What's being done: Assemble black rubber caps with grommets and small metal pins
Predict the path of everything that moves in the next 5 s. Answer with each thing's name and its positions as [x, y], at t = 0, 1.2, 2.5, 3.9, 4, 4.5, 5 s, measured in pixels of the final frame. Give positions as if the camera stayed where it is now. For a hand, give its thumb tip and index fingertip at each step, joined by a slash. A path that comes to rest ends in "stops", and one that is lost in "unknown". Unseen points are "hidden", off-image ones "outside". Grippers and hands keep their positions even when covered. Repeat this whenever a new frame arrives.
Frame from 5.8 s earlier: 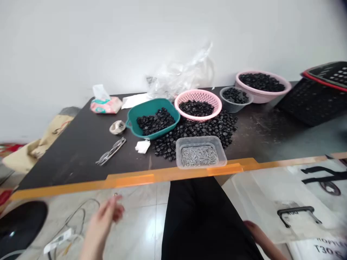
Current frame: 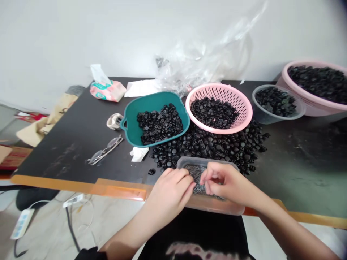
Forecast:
teal basket of black grommets: [156, 119] [156, 119] [150, 113] [148, 105] stops
pink perforated basket of black caps: [219, 108] [219, 108] [214, 105] [212, 98] stops
left hand: [191, 177]/[189, 182] [167, 166]/[167, 155] [148, 137]/[147, 135] [121, 126]/[118, 123] [122, 123]/[119, 121] [178, 137]/[182, 131] [169, 173]/[165, 150]
right hand: [210, 187]/[209, 187] [238, 174]/[232, 172] [233, 116]/[233, 124] unknown

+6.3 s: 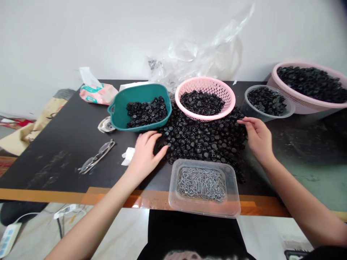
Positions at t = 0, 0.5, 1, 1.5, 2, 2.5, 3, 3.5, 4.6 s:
left hand: [166, 145]/[162, 135] [175, 151]/[166, 134] [175, 164]/[172, 138] [181, 165]/[178, 137] [185, 155]/[183, 132] [193, 139]/[192, 126] [193, 122]/[191, 115] [189, 119]/[191, 116] [171, 168]/[159, 180]
right hand: [247, 122]/[241, 120] [256, 157]/[247, 155] [268, 170]/[263, 171] [223, 173]/[233, 153] [213, 159]/[218, 143] [207, 143]/[209, 132] [212, 126]/[213, 125] [232, 118]/[222, 116] [238, 189]/[250, 202]

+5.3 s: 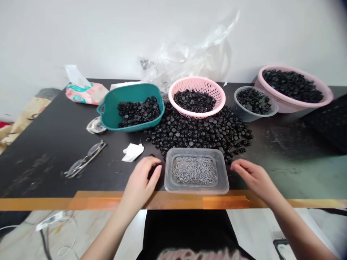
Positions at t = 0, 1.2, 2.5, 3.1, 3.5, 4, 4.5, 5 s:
left hand: [160, 166]/[161, 164] [168, 119]/[175, 110] [208, 215]/[221, 200] [201, 190]/[200, 191] [169, 120]/[167, 116] [152, 119]/[147, 118] [152, 114]/[147, 114] [183, 137]/[184, 131]
right hand: [232, 165]/[232, 172] [219, 165]/[221, 157] [224, 158]/[222, 156] [173, 123]/[177, 125] [187, 121]/[184, 122] [211, 137]/[210, 137] [218, 134]/[213, 140] [215, 137]/[214, 138]

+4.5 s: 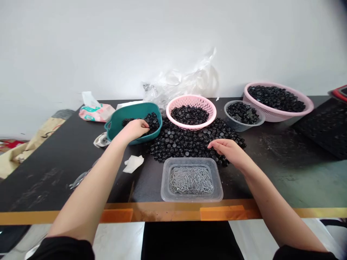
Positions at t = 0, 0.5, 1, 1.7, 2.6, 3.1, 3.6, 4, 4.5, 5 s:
black rubber grommet: hidden [179, 146] [193, 162] [191, 159] [189, 159] [187, 155] [185, 155] [186, 158] stops
black rubber cap: hidden hidden hidden hidden hidden [196, 135] [194, 151] [192, 155] [191, 157] [191, 158]
small metal pin: hidden hidden [197, 161] [194, 157] hidden hidden [188, 155] [189, 157] hidden hidden
left hand: [152, 128]/[148, 129] [177, 146]/[178, 142] [194, 169]/[195, 160] [192, 161]/[193, 157] [192, 161]/[191, 158] [189, 158]/[188, 156] [186, 158]/[187, 155] [186, 164]/[188, 157] [189, 164]/[190, 158] [190, 164]/[195, 158]
right hand: [211, 144]/[207, 149] [206, 146]/[207, 147] [198, 164]/[198, 163] [196, 163]/[191, 150] [185, 120]/[188, 119] [192, 140]/[193, 132] [192, 157]/[193, 148] [193, 160]/[192, 150] [192, 162]/[189, 151] [188, 164]/[185, 153]

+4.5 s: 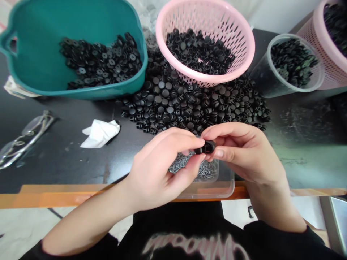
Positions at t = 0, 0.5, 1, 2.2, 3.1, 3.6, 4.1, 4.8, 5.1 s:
black rubber cap: [209, 147] [208, 148] [207, 150] [203, 154] hidden hidden hidden hidden hidden
left hand: [200, 157]/[210, 151] [198, 152]/[213, 146] [201, 154]/[212, 150] [204, 164]/[210, 148] [201, 147]/[201, 112] [95, 57]/[94, 50] [115, 80]/[108, 79] [188, 125]/[184, 119] [199, 156]/[199, 157]
right hand: [210, 157]/[209, 136] [200, 157]/[197, 136] [209, 156]/[218, 145] [201, 159]/[211, 146] [199, 139]/[190, 139] [204, 47]/[201, 41] [194, 65]/[197, 64] [225, 68]/[208, 77] [189, 160]/[187, 163]

